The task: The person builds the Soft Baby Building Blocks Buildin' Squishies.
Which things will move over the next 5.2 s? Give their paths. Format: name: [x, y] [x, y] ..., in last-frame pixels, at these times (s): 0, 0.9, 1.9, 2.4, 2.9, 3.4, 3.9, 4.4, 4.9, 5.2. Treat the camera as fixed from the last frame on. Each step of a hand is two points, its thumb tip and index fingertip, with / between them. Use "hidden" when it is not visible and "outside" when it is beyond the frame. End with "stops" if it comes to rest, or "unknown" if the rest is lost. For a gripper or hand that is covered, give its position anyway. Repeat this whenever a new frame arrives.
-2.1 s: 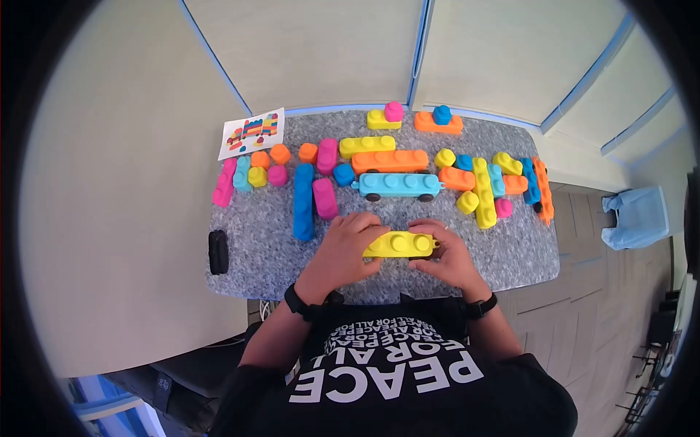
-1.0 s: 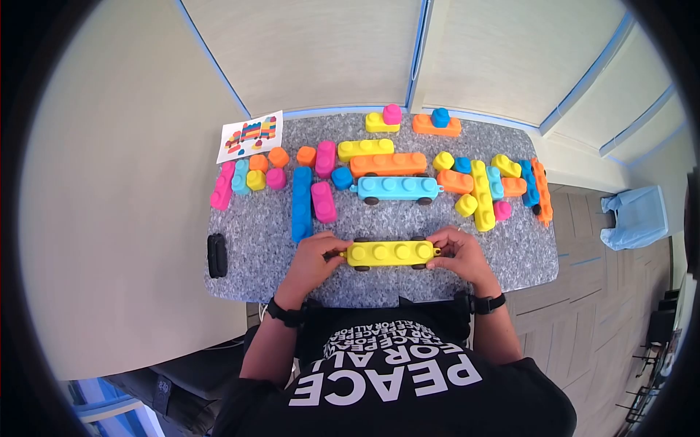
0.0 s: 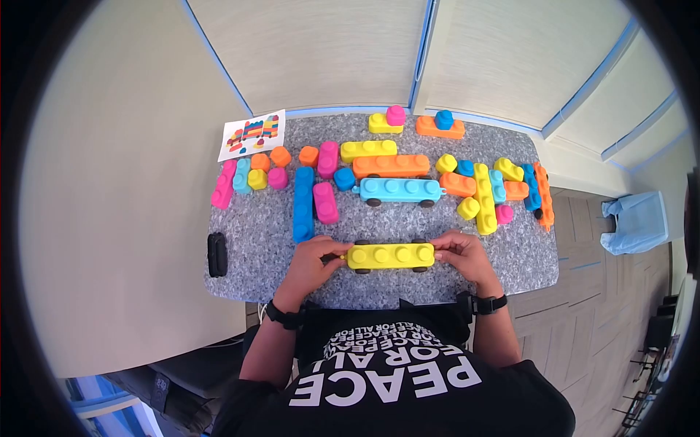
pink single-stud block: [278, 178] [278, 178] [352, 254] stops
pink three-stud block: [223, 185] [223, 185] [223, 185] [223, 185] [223, 185] [226, 181] [217, 147] [400, 254] stops
left hand: [342, 264]/[350, 246] [279, 204]/[275, 185] [351, 269]/[359, 242] [357, 272]/[363, 246] [343, 255]/[341, 223] [227, 200]/[215, 181] [213, 166]/[203, 150] [384, 276]/[390, 235] [358, 273]/[363, 242] [359, 271]/[366, 244]
right hand: [435, 256]/[430, 243] [434, 255]/[431, 246] [434, 257]/[430, 246] [433, 256]/[431, 247] [433, 254]/[430, 247] [434, 252]/[431, 246] [437, 248]/[434, 235] [406, 273]/[405, 240] [403, 269]/[403, 247] [404, 266]/[403, 244]

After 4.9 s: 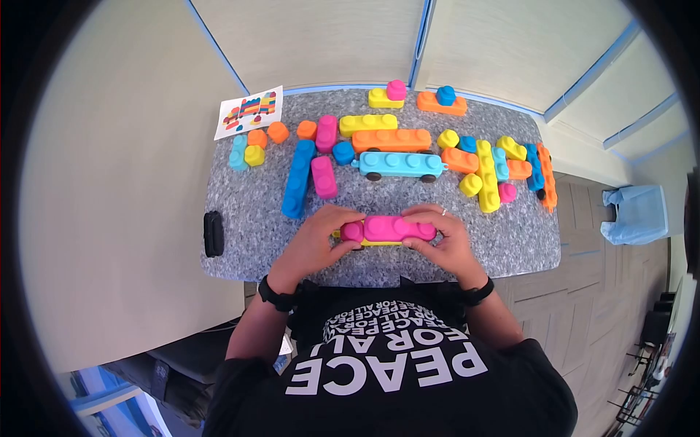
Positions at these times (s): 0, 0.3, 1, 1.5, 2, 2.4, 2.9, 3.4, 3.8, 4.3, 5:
yellow single-stud block: [255, 155] [255, 155] [255, 155] [255, 155] [255, 155] [256, 158] [357, 212] [377, 228] stops
left hand: [357, 249]/[363, 216] [359, 247]/[366, 219] [371, 251]/[374, 218] [372, 253]/[375, 214] [248, 162]/[248, 139] [252, 162]/[251, 148] [360, 226]/[360, 193] [383, 246]/[384, 213] [382, 249]/[383, 215] [380, 245]/[379, 208] [245, 158]/[227, 144]
right hand: [404, 244]/[404, 222] [406, 241]/[404, 219] [402, 246]/[402, 223] [405, 245]/[404, 216] [459, 210]/[457, 196] [450, 216]/[451, 201] [422, 223]/[420, 209] [415, 229]/[413, 217] [415, 229]/[412, 217] [417, 228]/[412, 216] [439, 215]/[435, 204]

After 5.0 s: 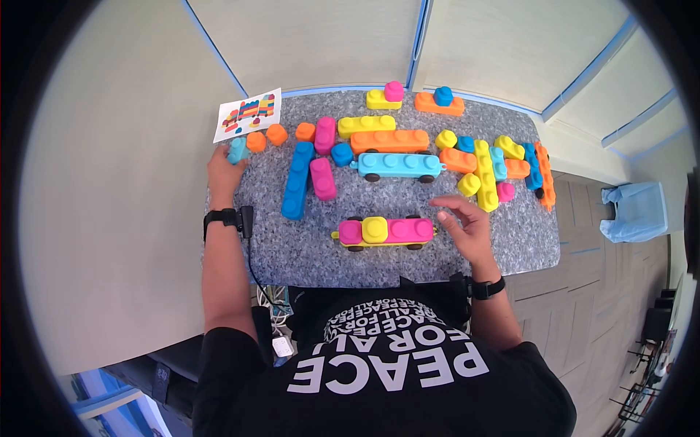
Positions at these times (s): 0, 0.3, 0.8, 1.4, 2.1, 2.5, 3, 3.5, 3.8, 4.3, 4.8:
light blue two-stud block: [237, 150] [265, 129] [414, 224] stops
orange single-stud block: [256, 142] [256, 142] [256, 142] [256, 142] [256, 142] [256, 142] [256, 142] [257, 148] [267, 140] [394, 225] [391, 225]
left hand: [244, 160]/[226, 147] [271, 147]/[255, 120] [399, 254]/[399, 207] [380, 250]/[383, 218] [380, 248]/[384, 218] [377, 251]/[381, 216] [262, 145]/[252, 121] [255, 159]/[255, 137] [277, 151]/[267, 127] [398, 245]/[402, 210] [394, 249]/[397, 210]
right hand: [437, 215]/[434, 204] [441, 207]/[442, 184] [405, 248]/[406, 206] [406, 243]/[408, 215] [404, 246]/[407, 219] [403, 250]/[410, 208] [438, 227]/[444, 195] [429, 237]/[451, 198] [425, 239]/[436, 203] [406, 244]/[410, 214] [399, 248]/[405, 213]

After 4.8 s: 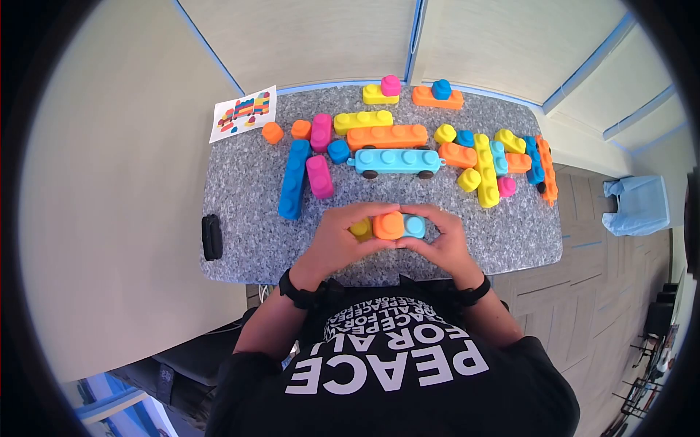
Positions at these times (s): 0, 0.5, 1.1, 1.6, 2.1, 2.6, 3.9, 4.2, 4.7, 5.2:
yellow wheeled base: [376, 246] [376, 246] [376, 246] [376, 246] [376, 246] [376, 246] hidden hidden [361, 244] [309, 255]
yellow single-stud block: [361, 227] [361, 227] [361, 227] [361, 227] [361, 227] [361, 227] [358, 227] [357, 228] [324, 234] hidden
orange single-stud block: [388, 224] [381, 223] [382, 224] [379, 225] [379, 225] [379, 225] [381, 225] [380, 224] [345, 227] [292, 240]
orange single-stud block: [272, 132] [272, 132] [272, 132] [272, 132] [281, 122] [418, 215] [410, 226] [410, 224] [375, 225] [315, 235]
light blue wheeled base: [397, 161] [397, 161] [397, 161] [397, 161] [397, 161] [397, 161] [397, 161] [397, 161] [397, 161] [406, 196]
left hand: [392, 248]/[395, 208] [383, 245]/[386, 210] [383, 247]/[382, 212] [272, 139]/[271, 115] [283, 138]/[281, 99] [394, 256]/[390, 168] [385, 247]/[380, 213] [383, 247]/[377, 214] [353, 250]/[345, 216] [320, 266]/[311, 214]
right hand: [397, 246]/[403, 210] [391, 248]/[397, 214] [390, 250]/[396, 212] [429, 227]/[436, 191] [427, 229]/[439, 188] [409, 239]/[415, 198] [399, 251]/[404, 209] [395, 246]/[400, 208] [397, 195]/[399, 158] [409, 212]/[405, 184]

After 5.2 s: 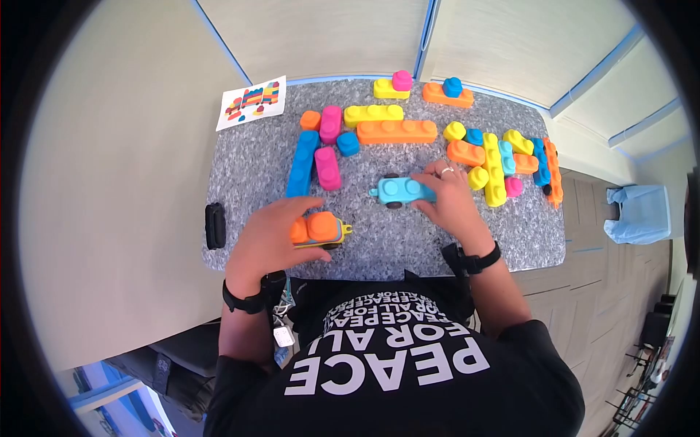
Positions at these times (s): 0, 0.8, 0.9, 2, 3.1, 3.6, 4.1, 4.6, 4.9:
yellow wheeled base: [317, 245] [341, 241] [343, 241] [333, 234] [333, 234] [337, 234] [335, 233] stops
light blue wheeled base: [416, 190] [395, 232] [395, 232] [384, 234] [384, 234] [384, 234] [384, 234] hidden hidden
orange four-stud block: [397, 131] [397, 131] [397, 131] [397, 131] [387, 223] stops
left hand: [326, 257]/[319, 204] [333, 242]/[332, 222] [335, 242]/[335, 224] [324, 236]/[321, 214] [328, 237]/[322, 214] [331, 238]/[325, 213] unknown
right hand: [417, 207]/[414, 179] [400, 250]/[395, 223] [400, 249]/[395, 223] [408, 186]/[414, 152] [406, 240]/[391, 212] [413, 250]/[399, 218] [409, 262]/[397, 219] [369, 242]/[363, 214] [368, 243]/[364, 213]

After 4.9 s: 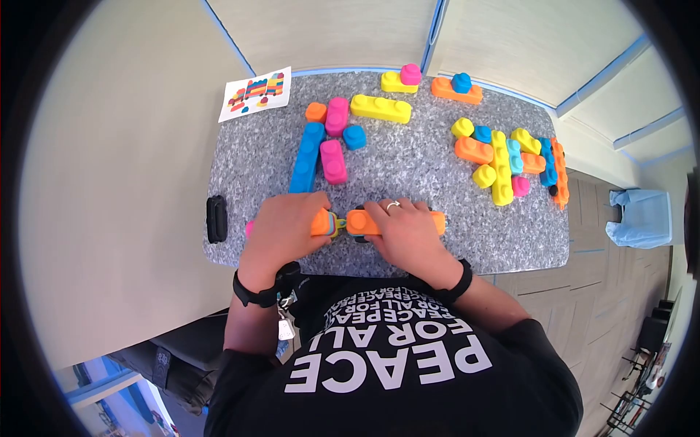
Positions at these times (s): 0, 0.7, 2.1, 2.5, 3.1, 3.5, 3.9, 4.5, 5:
yellow wheeled base: [336, 229] [287, 237] stops
orange single-stud block: [320, 223] [306, 214] stops
orange four-stud block: [395, 223] [391, 222] [387, 207] [390, 207] [391, 207] [393, 209] stops
dark blue single-stud block: [353, 137] [353, 137] [355, 207] [357, 209] [356, 210] [359, 209] [359, 210] [353, 211] [352, 211]
left hand: [330, 237]/[325, 207] [378, 230]/[366, 182] [381, 224]/[347, 180] [378, 224]/[353, 185] [372, 225]/[348, 183] [381, 227]/[357, 190] [373, 221]/[357, 193] [365, 220]/[348, 185] [369, 221]/[345, 185]
right hand: [373, 239]/[370, 209] [378, 165]/[355, 136] [363, 216]/[350, 191] [363, 223]/[353, 197] [365, 221]/[354, 196] [406, 225]/[400, 195] [404, 227]/[399, 196] [405, 192]/[395, 161] [396, 126]/[388, 99]

